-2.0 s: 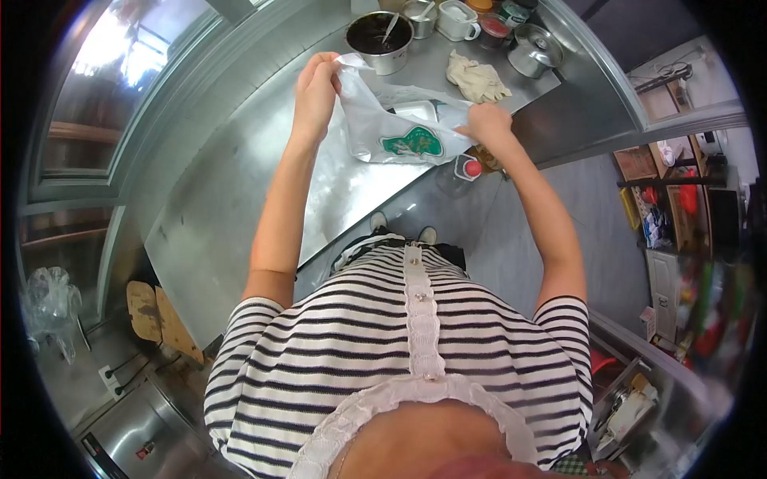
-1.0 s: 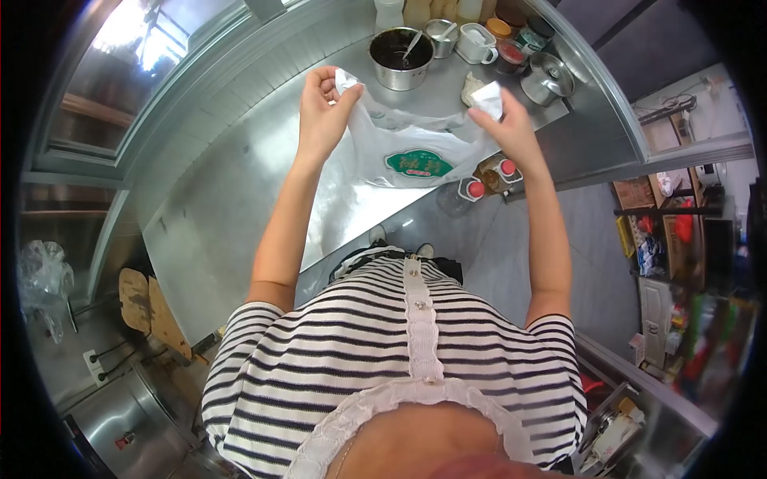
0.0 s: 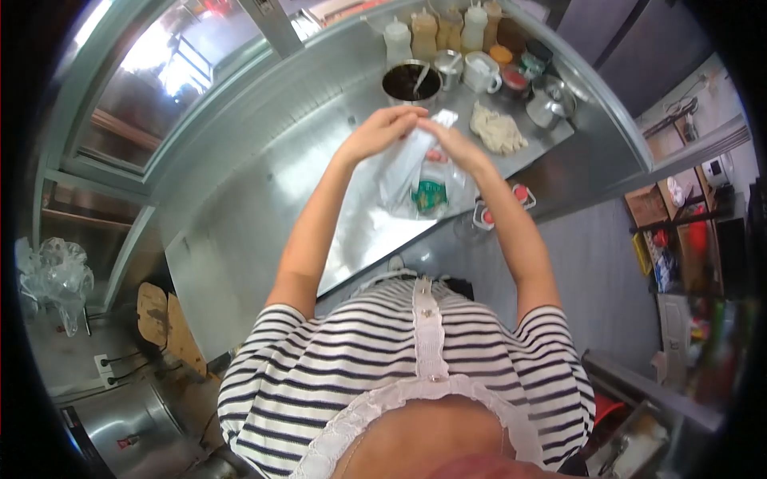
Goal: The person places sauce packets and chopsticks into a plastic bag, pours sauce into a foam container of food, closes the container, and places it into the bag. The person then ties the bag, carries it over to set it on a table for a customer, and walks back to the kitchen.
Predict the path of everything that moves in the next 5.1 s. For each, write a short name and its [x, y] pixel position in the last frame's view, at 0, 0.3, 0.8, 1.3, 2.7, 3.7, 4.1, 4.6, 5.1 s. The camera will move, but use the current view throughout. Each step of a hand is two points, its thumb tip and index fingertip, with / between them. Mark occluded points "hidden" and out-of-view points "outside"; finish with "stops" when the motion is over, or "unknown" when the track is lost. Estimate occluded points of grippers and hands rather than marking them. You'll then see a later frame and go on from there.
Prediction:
white plastic takeout bag with green logo: [422, 177] [421, 175] [422, 179] [419, 176] [421, 173] [653, 339] [670, 306] [694, 244] [687, 175]
left hand: [414, 118]/[420, 111] [404, 128]/[403, 123] [411, 138]/[418, 145] [405, 126]/[407, 129] [422, 127]/[428, 131] [650, 329]/[671, 306] [683, 299]/[689, 291] [706, 241]/[700, 244] [696, 159]/[690, 161]
right hand: [421, 121]/[412, 137] [426, 119]/[416, 134] [420, 146]/[423, 136] [432, 153]/[438, 155] [460, 169]/[452, 175] [691, 311]/[686, 311] [686, 299]/[686, 296] [700, 249]/[702, 246] [688, 158]/[686, 161]

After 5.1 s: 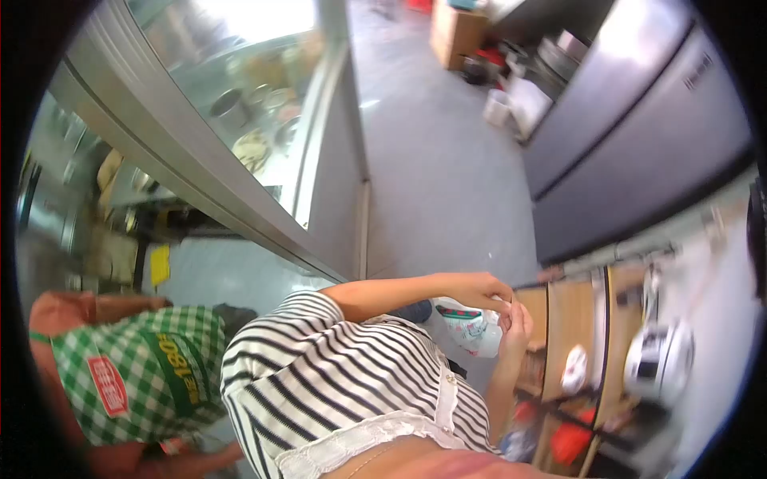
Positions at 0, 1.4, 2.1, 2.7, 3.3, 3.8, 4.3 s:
white plastic takeout bag with green logo: [469, 326] [390, 18] outside outside outside outside outside
left hand: [509, 309]/[499, 308] outside outside outside outside stops
right hand: [516, 305]/[505, 308] [395, 12]/[397, 9] outside outside outside outside outside

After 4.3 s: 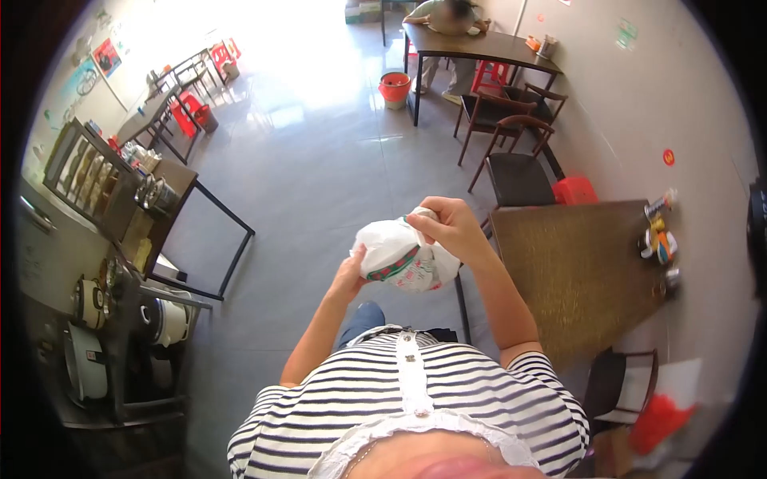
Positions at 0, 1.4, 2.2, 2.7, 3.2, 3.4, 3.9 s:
white plastic takeout bag with green logo: [406, 253] [454, 36] [483, 30] [486, 34] [487, 44] stops
left hand: [362, 244]/[375, 247] [436, 36]/[435, 41] [408, 40]/[409, 44] stops
right hand: [414, 220]/[420, 229] [465, 9]/[466, 12] [487, 17]/[487, 20] [492, 19]/[491, 24] [492, 47]/[499, 54] [488, 46]/[496, 52] [486, 43]/[494, 50]

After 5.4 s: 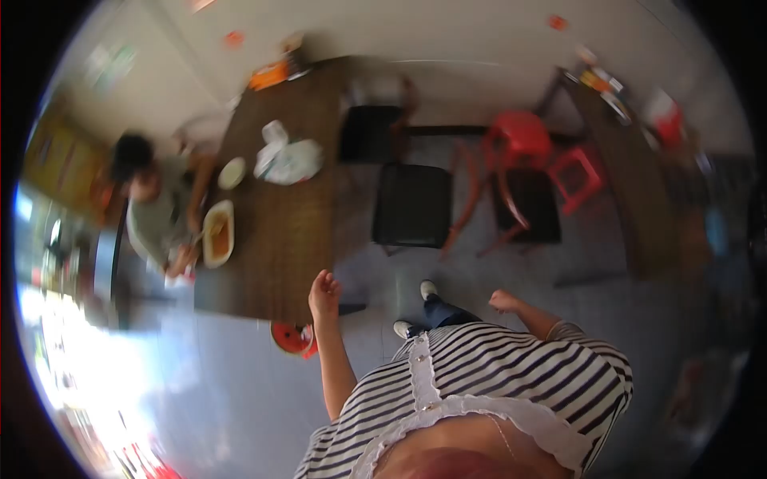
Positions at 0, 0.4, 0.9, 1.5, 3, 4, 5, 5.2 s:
left hand: [321, 277]/[326, 272] [519, 265]/[520, 266] [557, 325]/[554, 325] [674, 307]/[671, 308] unknown
right hand: [485, 303]/[487, 305] [542, 347]/[539, 349] [603, 386]/[603, 386] [610, 413]/[607, 411] [683, 376]/[682, 375] [709, 351]/[708, 351] [717, 346]/[717, 345] [721, 348]/[720, 347]

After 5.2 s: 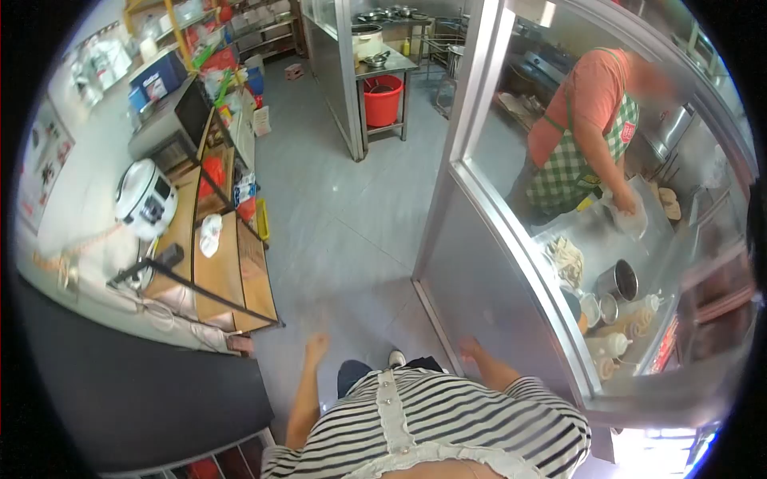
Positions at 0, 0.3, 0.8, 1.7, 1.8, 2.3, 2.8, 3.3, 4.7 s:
left hand: [326, 341]/[325, 341] [305, 365]/[306, 370] [266, 174]/[268, 177] [303, 136]/[303, 140] [314, 118]/[314, 122] [335, 125]/[332, 128] [369, 110]/[367, 113] [338, 126]/[336, 128] [352, 151]/[352, 153]
right hand: [455, 345]/[456, 350] [380, 249]/[381, 252] [387, 225]/[388, 226] [368, 132]/[369, 137] [375, 132]/[375, 136] [391, 158]/[389, 164] [405, 165]/[404, 169] [376, 184]/[375, 188] [418, 200]/[415, 203]

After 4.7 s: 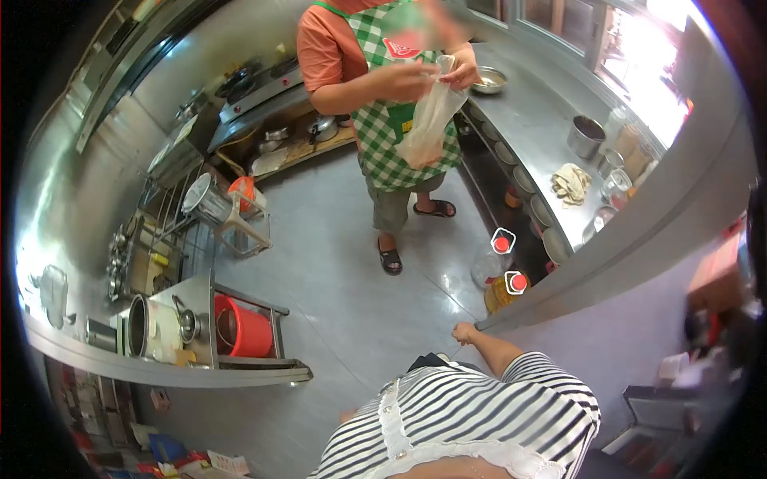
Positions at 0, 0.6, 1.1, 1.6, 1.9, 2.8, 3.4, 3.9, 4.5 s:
left hand: [359, 408]/[359, 408] [361, 403]/[362, 402] [358, 412]/[361, 411] [348, 447]/[347, 448] [328, 452]/[328, 454] [514, 384]/[511, 385] [621, 308]/[619, 311] [674, 275]/[670, 277] [697, 214]/[696, 216]
right hand: [455, 335]/[456, 339] [452, 335]/[455, 340] [441, 332]/[445, 335] [407, 364]/[411, 365] [407, 405]/[411, 403] [567, 462]/[566, 465] [642, 393]/[640, 394] [668, 367]/[666, 370] [711, 303]/[710, 304]

